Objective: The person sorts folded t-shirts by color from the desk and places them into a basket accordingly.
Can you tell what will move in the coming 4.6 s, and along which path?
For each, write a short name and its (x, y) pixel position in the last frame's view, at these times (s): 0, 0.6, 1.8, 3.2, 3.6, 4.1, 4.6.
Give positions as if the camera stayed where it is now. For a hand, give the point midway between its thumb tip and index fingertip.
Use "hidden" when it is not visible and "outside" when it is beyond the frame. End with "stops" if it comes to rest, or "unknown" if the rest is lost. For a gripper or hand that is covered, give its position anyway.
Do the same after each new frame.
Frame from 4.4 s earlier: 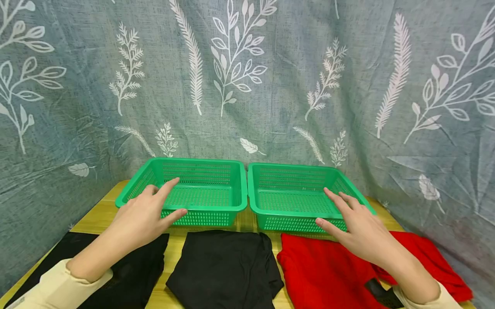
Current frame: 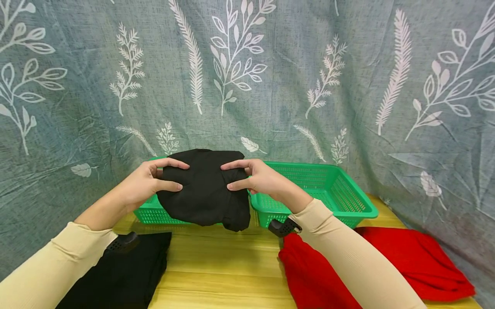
plain black folded t-shirt: (204, 187) (198, 168) (191, 179) (197, 190) stops
black folded t-shirt with white print: (107, 272) (107, 272) (107, 272) (107, 272) (107, 272) (107, 272) (102, 262)
left hand: (194, 176) (190, 160) (185, 174) (169, 178) (157, 192) (114, 234) (88, 261)
right hand: (231, 177) (224, 159) (215, 174) (219, 182) (205, 194) (171, 239) (157, 263)

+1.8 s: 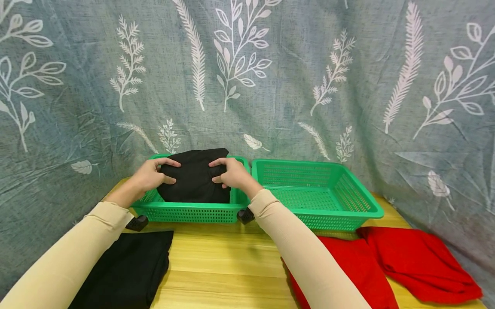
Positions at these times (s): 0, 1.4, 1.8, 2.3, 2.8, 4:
plain black folded t-shirt: (194, 179) (201, 190) stops
black folded t-shirt with white print: (111, 270) (111, 270) (111, 270) (111, 270) (103, 266) (164, 271)
left hand: (187, 172) (171, 177) (158, 190) (116, 233) (89, 260) (148, 264)
right hand: (218, 172) (222, 180) (208, 193) (174, 239) (160, 263) (214, 268)

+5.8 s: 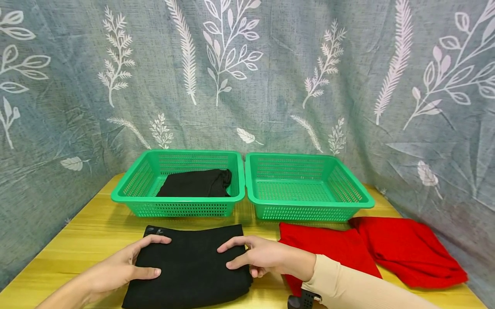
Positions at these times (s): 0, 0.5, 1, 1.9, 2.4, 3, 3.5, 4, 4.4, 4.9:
black folded t-shirt with white print: (191, 266) (191, 261) (190, 242) (191, 199) (189, 178) (189, 169) (186, 172) (187, 181) (191, 184) (191, 184)
left hand: (175, 250) (174, 249) (167, 230) (164, 192) (166, 174) (171, 165) (170, 169) (168, 172) (174, 170) (186, 172)
right hand: (230, 254) (230, 248) (234, 228) (233, 193) (228, 175) (224, 166) (221, 168) (221, 176) (224, 175) (234, 176)

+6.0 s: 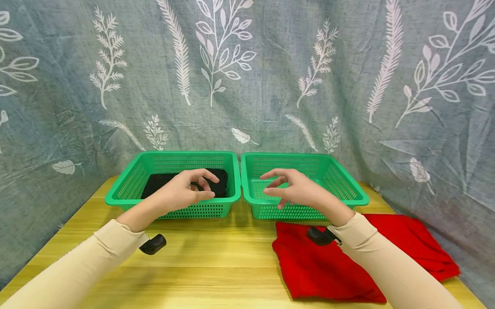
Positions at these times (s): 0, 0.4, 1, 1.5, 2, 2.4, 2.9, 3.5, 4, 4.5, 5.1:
red folded t-shirt: (324, 259) (324, 259) (324, 259) (324, 259) (319, 260) (308, 262) (288, 263) (285, 264) (289, 265) stops
left hand: (224, 188) (248, 204) (276, 231) (296, 256) (291, 263) (277, 260) (255, 259) (245, 242) (258, 251) (267, 256) (274, 261)
right hand: (267, 184) (284, 194) (316, 215) (349, 239) (344, 250) (334, 255) (321, 262) (331, 250) (320, 251) (308, 258) (304, 259)

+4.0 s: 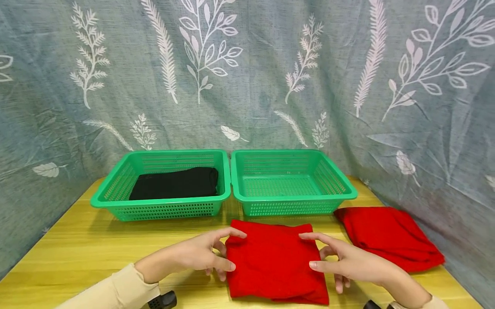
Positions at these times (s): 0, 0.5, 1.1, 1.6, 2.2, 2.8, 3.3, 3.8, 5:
red folded t-shirt: (275, 261) (276, 262) (275, 262) (277, 261) (284, 242) (291, 214) (291, 179) (287, 155) (287, 174)
left hand: (248, 248) (257, 253) (264, 257) (264, 257) (264, 239) (266, 212) (267, 177) (266, 157) (270, 173)
right hand: (310, 246) (298, 253) (294, 254) (297, 252) (304, 233) (311, 204) (310, 168) (304, 148) (306, 171)

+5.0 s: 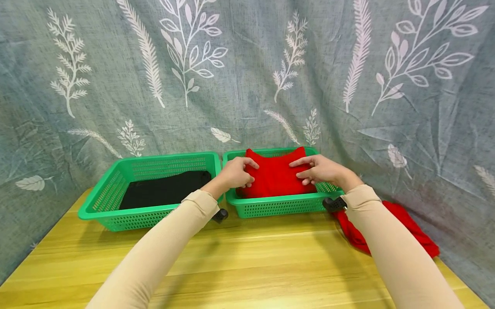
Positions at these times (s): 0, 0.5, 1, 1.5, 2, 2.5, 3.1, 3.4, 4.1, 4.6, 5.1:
red folded t-shirt: (383, 233) (383, 233) (383, 233) (383, 233) (383, 233) (381, 232) (365, 242) (349, 250) (283, 261) (252, 265) (248, 268)
left hand: (262, 174) (264, 176) (274, 177) (293, 181) (329, 220) (337, 242) (331, 240) (323, 240) (270, 243) (236, 246) (229, 246)
right hand: (298, 170) (306, 166) (320, 166) (345, 175) (385, 199) (389, 223) (372, 231) (356, 234) (317, 241) (293, 253) (292, 242)

